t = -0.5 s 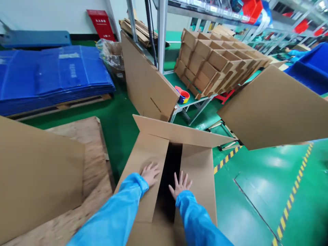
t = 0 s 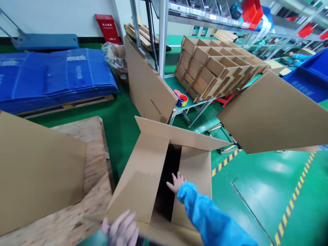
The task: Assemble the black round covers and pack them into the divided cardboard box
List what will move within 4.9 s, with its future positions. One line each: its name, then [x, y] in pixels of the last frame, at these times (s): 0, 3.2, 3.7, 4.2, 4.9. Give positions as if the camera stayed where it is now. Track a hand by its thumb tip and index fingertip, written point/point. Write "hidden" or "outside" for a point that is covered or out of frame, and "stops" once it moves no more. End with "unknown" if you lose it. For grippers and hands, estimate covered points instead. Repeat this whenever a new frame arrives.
brown cardboard box: [164, 181] [161, 173] [161, 173] [161, 173] [168, 172]
red and blue tape dispenser: [181, 98] [136, 169] [133, 169] [140, 170] [149, 172]
right hand: [170, 177]/[174, 169] [133, 171]/[139, 172] [131, 171]/[138, 173] unknown

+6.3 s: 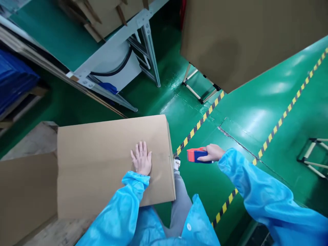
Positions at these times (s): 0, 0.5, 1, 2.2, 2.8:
brown cardboard box: [115, 164] [130, 163] [116, 162] [116, 155] [114, 164]
red and blue tape dispenser: [199, 156] [196, 149] [200, 160] [164, 172] [166, 197]
left hand: [149, 152]/[144, 142] [168, 159]/[172, 151] [187, 157]/[181, 154] [160, 109]/[158, 105] [156, 112]/[154, 115]
right hand: [196, 159]/[202, 157] [196, 153]/[201, 151] [198, 160]/[200, 162] [162, 172]/[162, 175] [163, 198]/[164, 198]

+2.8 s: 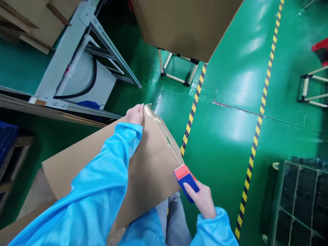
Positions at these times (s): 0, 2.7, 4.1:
brown cardboard box: [120, 171] [140, 155] [135, 173]
red and blue tape dispenser: [187, 182] [127, 241] [129, 224]
left hand: [143, 104]/[143, 109] [80, 160]/[76, 158] [72, 172]/[75, 168]
right hand: [184, 183]/[186, 184] outside/[134, 245] [123, 217]/[137, 206]

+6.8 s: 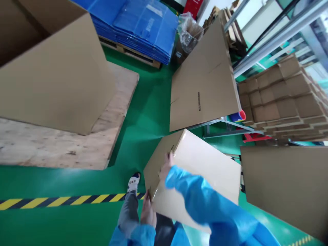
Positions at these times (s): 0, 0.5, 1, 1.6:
brown cardboard box: [193, 181] [199, 181] [221, 180] [226, 182]

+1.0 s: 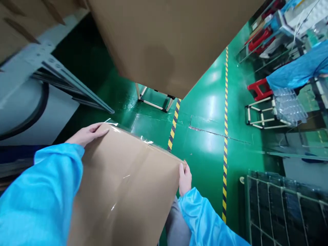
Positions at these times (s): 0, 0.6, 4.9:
brown cardboard box: [126, 188] [133, 174] hidden
left hand: [109, 128]/[107, 125] [116, 119]/[113, 121] unknown
right hand: [181, 165]/[183, 160] [179, 154]/[174, 153] unknown

